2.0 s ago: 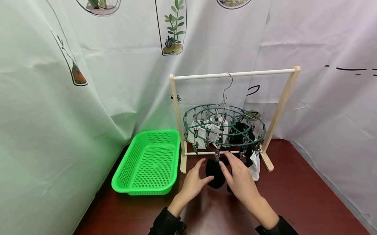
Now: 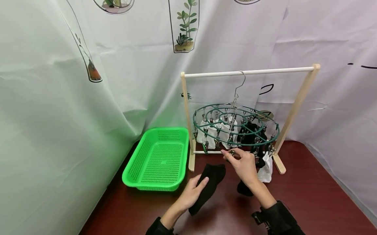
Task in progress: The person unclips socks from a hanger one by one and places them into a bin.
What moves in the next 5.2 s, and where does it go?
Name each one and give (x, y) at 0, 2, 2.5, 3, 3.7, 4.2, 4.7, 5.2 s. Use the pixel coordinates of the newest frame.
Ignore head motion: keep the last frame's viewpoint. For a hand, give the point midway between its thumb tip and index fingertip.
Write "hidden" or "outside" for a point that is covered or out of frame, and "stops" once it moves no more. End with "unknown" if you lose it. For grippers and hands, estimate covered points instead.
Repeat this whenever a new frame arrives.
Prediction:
black sock: (207, 187) hidden hidden (157, 162) stops
black sock: (244, 187) (244, 187) (244, 187) (244, 187) (244, 187) (248, 180) (242, 183) (240, 184)
right hand: (225, 155) (228, 156) (229, 162) (267, 168) (253, 155) (248, 156) (248, 163) (245, 164)

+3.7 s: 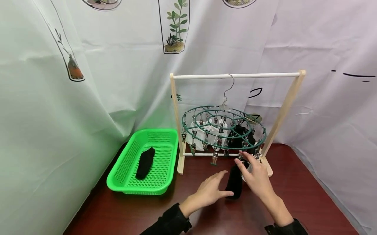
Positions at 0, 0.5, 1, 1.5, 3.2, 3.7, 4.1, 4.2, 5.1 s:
black sock: (236, 181) (233, 184) (226, 187) (225, 188) (151, 150) (154, 157) (152, 159) (153, 160) (149, 162)
left hand: (233, 184) (238, 184) (231, 187) (230, 188) (159, 140) (154, 157) (153, 159) (155, 159) (221, 148)
right hand: (241, 157) (236, 158) (235, 166) (232, 167) (239, 168) (238, 169) (236, 168) (236, 167) (232, 167)

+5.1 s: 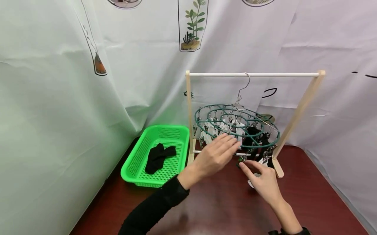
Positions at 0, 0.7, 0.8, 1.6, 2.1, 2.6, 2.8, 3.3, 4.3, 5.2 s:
white sock: (257, 176) (257, 176) (257, 176) (257, 176) (257, 176) (257, 176) (234, 180) (232, 184) (221, 184) (165, 141)
left hand: (236, 145) (241, 150) (239, 150) (217, 139) (212, 137) (221, 173) (229, 177) (227, 182) (219, 184) (167, 137)
right hand: (245, 165) (246, 182) (245, 183) (241, 160) (228, 162) (233, 162) (234, 163) (241, 163) (246, 165) (248, 167)

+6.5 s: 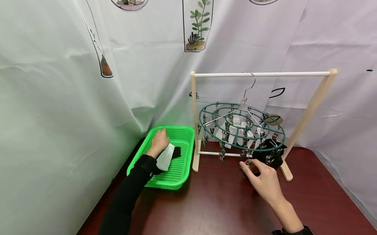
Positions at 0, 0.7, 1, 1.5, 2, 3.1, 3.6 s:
black sock: (261, 158) (261, 158) (261, 158) (261, 158) (261, 158) (224, 180) (220, 185)
left hand: (169, 133) (255, 151) (249, 151) (237, 152) (222, 146) (223, 170) (221, 173)
right hand: (245, 165) (254, 178) (250, 186) (246, 193) (250, 164) (231, 160) (236, 160)

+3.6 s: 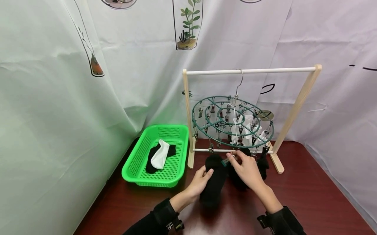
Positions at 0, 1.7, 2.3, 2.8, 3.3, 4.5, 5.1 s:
black sock: (214, 180) (172, 149) (166, 155) (164, 155) (160, 157) stops
left hand: (216, 170) (174, 137) (167, 149) unknown
right hand: (230, 156) (237, 162) (237, 167) (235, 162) (236, 163) (242, 165) (228, 162)

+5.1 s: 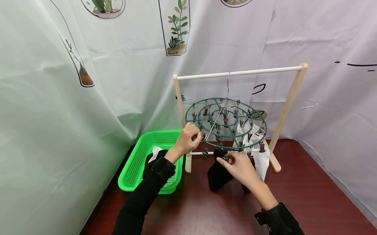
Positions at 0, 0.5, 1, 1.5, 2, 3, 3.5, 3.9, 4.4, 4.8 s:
black sock: (219, 175) (219, 175) (219, 175) (215, 183) (209, 184) (172, 173) (161, 156) (162, 159) (163, 162) (160, 162)
left hand: (199, 137) (198, 130) (215, 170) (215, 180) (208, 179) (181, 164) (167, 141) unknown
right hand: (225, 163) (222, 164) (222, 164) (225, 163) (229, 164) (234, 165) (236, 166) (236, 167) (234, 163) (236, 159)

